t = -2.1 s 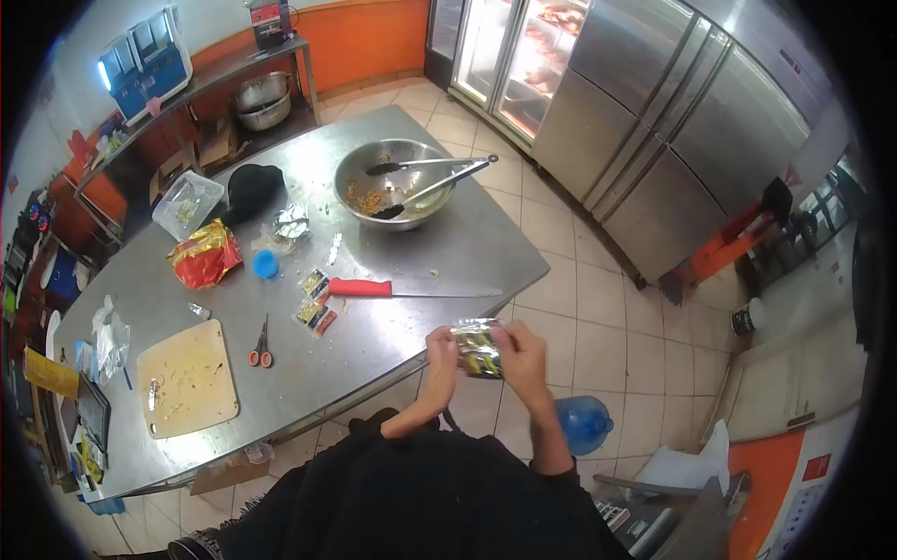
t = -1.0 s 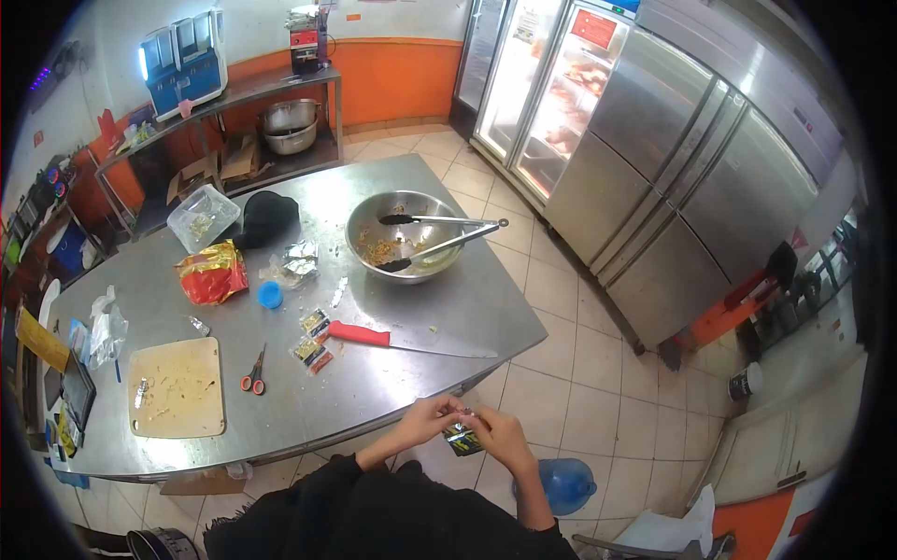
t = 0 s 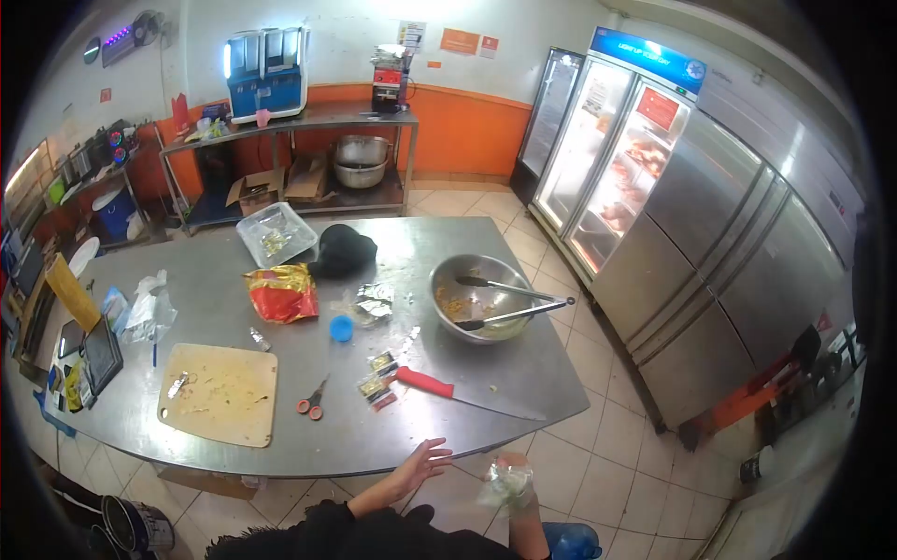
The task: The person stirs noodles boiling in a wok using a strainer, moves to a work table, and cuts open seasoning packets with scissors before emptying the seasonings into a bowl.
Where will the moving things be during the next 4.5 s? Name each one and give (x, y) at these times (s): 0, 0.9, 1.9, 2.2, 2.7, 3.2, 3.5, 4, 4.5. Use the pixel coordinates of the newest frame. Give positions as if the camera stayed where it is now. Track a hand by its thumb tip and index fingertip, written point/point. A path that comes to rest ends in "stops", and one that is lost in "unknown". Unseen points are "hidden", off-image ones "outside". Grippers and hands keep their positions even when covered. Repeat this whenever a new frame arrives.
silver foil seasoning packet: (506, 484) (220, 421) (210, 396) (207, 399) (212, 408) (216, 423) (190, 439) (164, 493) (177, 481)
red and black scissors: (313, 400) (309, 401) (276, 448) (265, 452) (272, 457) (259, 453) (225, 458) (192, 492) (190, 473)
left hand: (425, 441)/(445, 441) (223, 429)/(222, 416) (216, 409)/(210, 387) (214, 413)/(207, 387) (220, 423)/(209, 393) (223, 438)/(213, 415) (199, 453)/(182, 425) (175, 497)/(153, 487) (174, 481)/(171, 471)
right hand: (487, 458)/(480, 466) (286, 405)/(298, 409) (248, 471)/(254, 453) (238, 474)/(248, 452) (243, 469)/(257, 455) (231, 467)/(245, 456) (198, 470)/(207, 460) (177, 503)/(186, 501) (176, 479)/(184, 482)

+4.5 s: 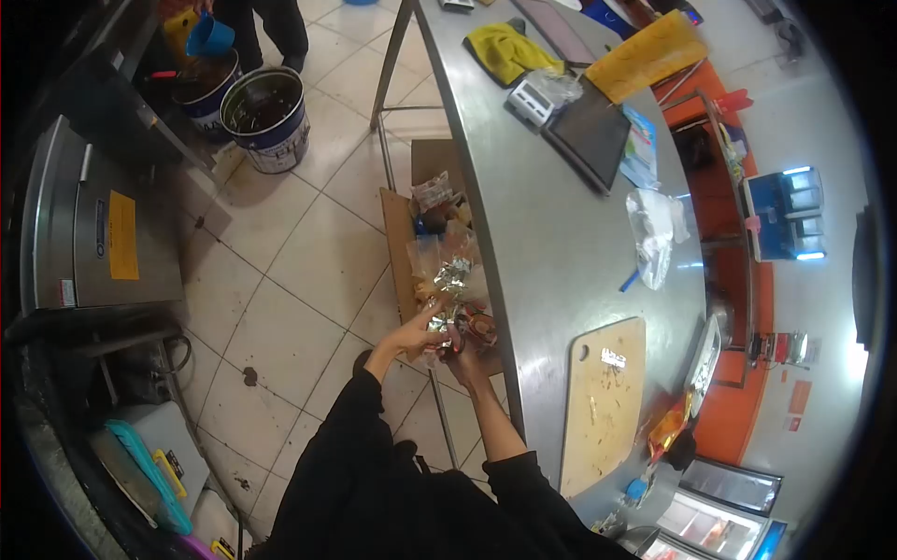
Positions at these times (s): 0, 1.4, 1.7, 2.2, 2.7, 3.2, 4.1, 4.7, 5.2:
silver foil seasoning packet: (443, 328) (530, 450) (618, 536) outside outside stops
red and black scissors: (455, 333) (528, 488) (574, 527) (572, 538) stops
left hand: (449, 336)/(447, 299) (508, 454)/(512, 405) (606, 533)/(614, 527) (652, 559)/(660, 553) (639, 555)/(653, 554) (642, 547)/(642, 548) (644, 547)/(643, 547) (639, 552)/(640, 551) (639, 552)/(638, 553)
right hand: (447, 327)/(442, 334) (537, 512)/(548, 502) (576, 544)/(578, 544) outside outside/(642, 556) outside/(636, 559) stops

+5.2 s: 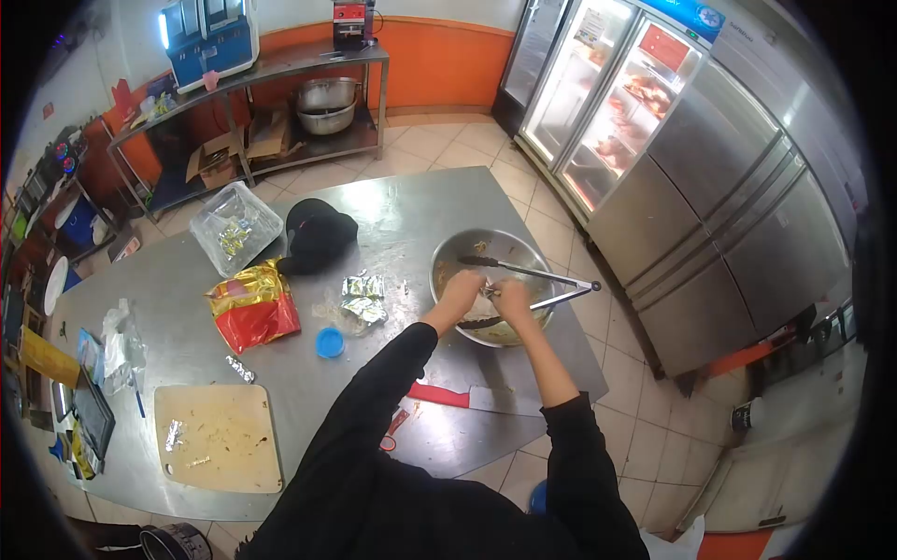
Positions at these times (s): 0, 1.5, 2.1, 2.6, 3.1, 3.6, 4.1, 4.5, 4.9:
silver foil seasoning packet: (488, 288) (221, 556) (189, 502) hidden hidden hidden hidden hidden hidden
clear red and black sauce sachet: (398, 417) (398, 417) (398, 417) (398, 417) (398, 417) (391, 406) (460, 441) (486, 540) outside
left hand: (476, 287)/(483, 284) (228, 556)/(228, 555) (194, 536)/(197, 533) (169, 494)/(197, 483) (316, 451)/(303, 429) (364, 427)/(361, 415) (447, 448)/(445, 449) (492, 536)/(489, 533) outside
right hand: (496, 292)/(493, 290) (406, 436)/(406, 419) (254, 475)/(260, 461) (203, 520)/(192, 502) (358, 460)/(367, 432) (407, 419)/(406, 404) (474, 446)/(465, 443) (510, 540)/(495, 542) outside

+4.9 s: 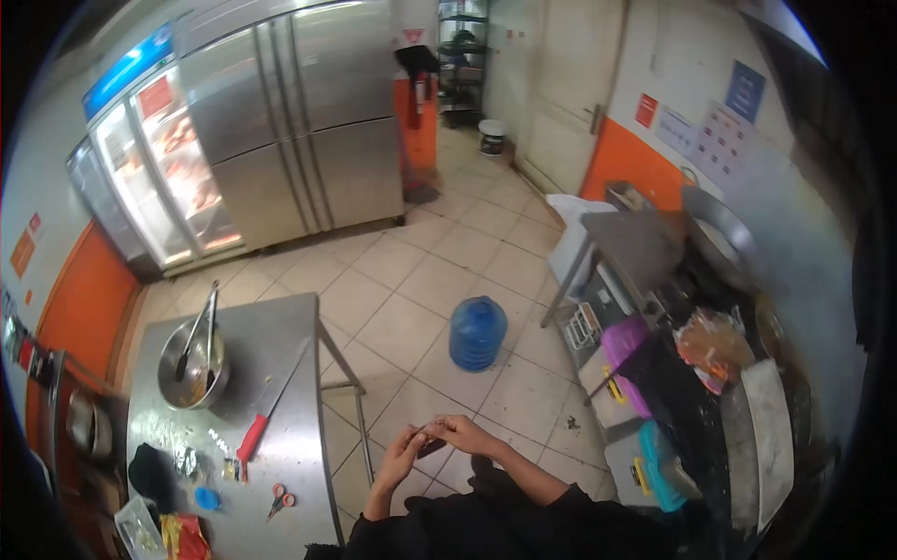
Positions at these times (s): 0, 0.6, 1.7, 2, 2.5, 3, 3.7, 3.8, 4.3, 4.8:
red and black scissors: (280, 500) (280, 500) (280, 500) (280, 500) (280, 500) (280, 500) (280, 500) (280, 500) (278, 488) (257, 434)
clear red and black sauce sachet: (429, 442) (592, 406) (581, 392) (558, 389) (433, 458) (307, 531) (258, 518) (256, 525) (253, 515) (204, 460)
left hand: (423, 435)/(427, 438) (592, 393)/(590, 400) (569, 375)/(575, 383) (546, 374)/(549, 376) (410, 458)/(419, 459) (296, 533)/(289, 527) (244, 526)/(249, 522) (246, 534)/(247, 528) (250, 518)/(243, 513) (197, 459)/(190, 461)
right hand: (431, 427)/(429, 433) (595, 387)/(588, 396) (590, 372)/(582, 378) (562, 370)/(553, 378) (407, 448)/(414, 444) (291, 531)/(297, 529) (252, 508)/(251, 507) (251, 509)/(248, 512) (278, 494)/(268, 491) (252, 434)/(249, 441)

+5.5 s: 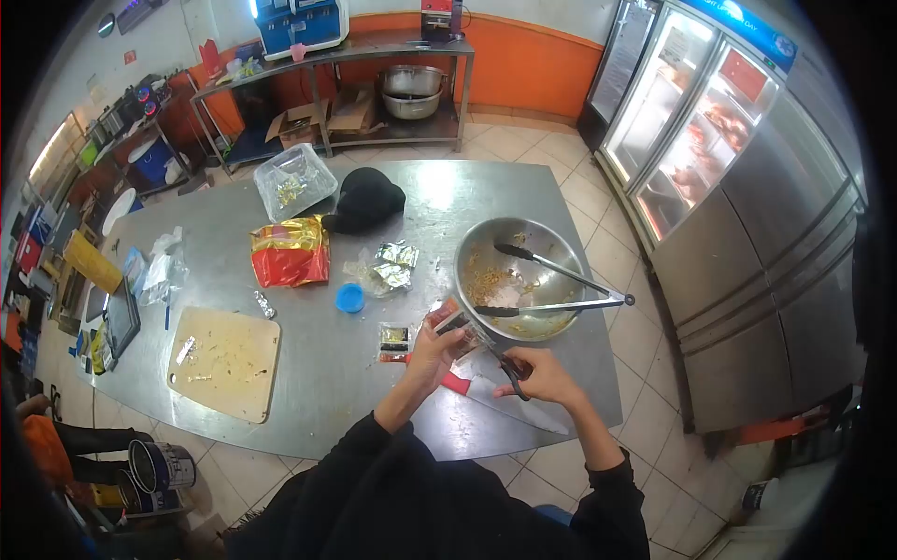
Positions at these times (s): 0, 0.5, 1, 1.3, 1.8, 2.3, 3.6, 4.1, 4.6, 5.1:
red and black scissors: (509, 370) (531, 350) (529, 344) (533, 333) (537, 314) (541, 302) (447, 312) (431, 333) (444, 334) (444, 334)
clear red and black sauce sachet: (454, 328) (479, 316) (482, 314) (492, 307) (500, 294) (510, 293) (420, 319) (360, 364) (495, 251) (521, 271)
left hand: (462, 329)/(448, 309) (489, 318)/(476, 297) (491, 317)/(480, 295) (500, 310)/(490, 290) (509, 299)/(500, 277) (519, 296)/(512, 275) (433, 325)/(429, 306) (364, 371)/(355, 346) (486, 268)/(487, 248) (507, 274)/(510, 265)
right hand: (497, 394)/(507, 364) (523, 371)/(537, 355) (518, 367)/(535, 352) (523, 356)/(541, 343) (528, 337)/(547, 328) (533, 322)/(552, 315) (439, 330)/(449, 317) (434, 347)/(440, 334) (513, 339)/(511, 330) (530, 275)/(530, 271)

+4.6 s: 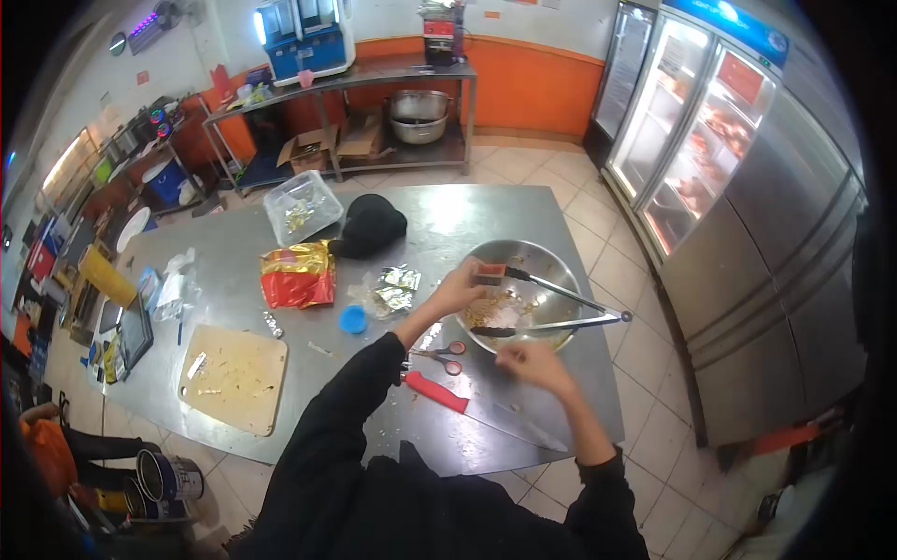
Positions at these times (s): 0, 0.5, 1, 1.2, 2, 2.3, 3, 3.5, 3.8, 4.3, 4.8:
clear red and black sauce sachet: (488, 273) (515, 291) (516, 293) (518, 294) (518, 302) (517, 302) (449, 277) (195, 462) hidden hidden hidden
left hand: (479, 290)/(480, 270) (502, 295)/(505, 286) (515, 289)/(515, 282) (516, 291)/(515, 287) (522, 296)/(520, 293) (521, 294)/(519, 291) (429, 272)/(431, 268) (191, 470)/(194, 470) (209, 458)/(212, 459) (170, 464)/(170, 471) (210, 427)/(205, 420)
right hand: (504, 358)/(504, 349) (524, 295)/(524, 291) (522, 295)/(523, 291) (523, 293)/(525, 289) (519, 304)/(525, 301) (518, 302)/(522, 300) (525, 298)/(515, 289) (433, 370)/(430, 355) (362, 366)/(366, 355) (387, 383)/(398, 380) (378, 370)/(388, 368)

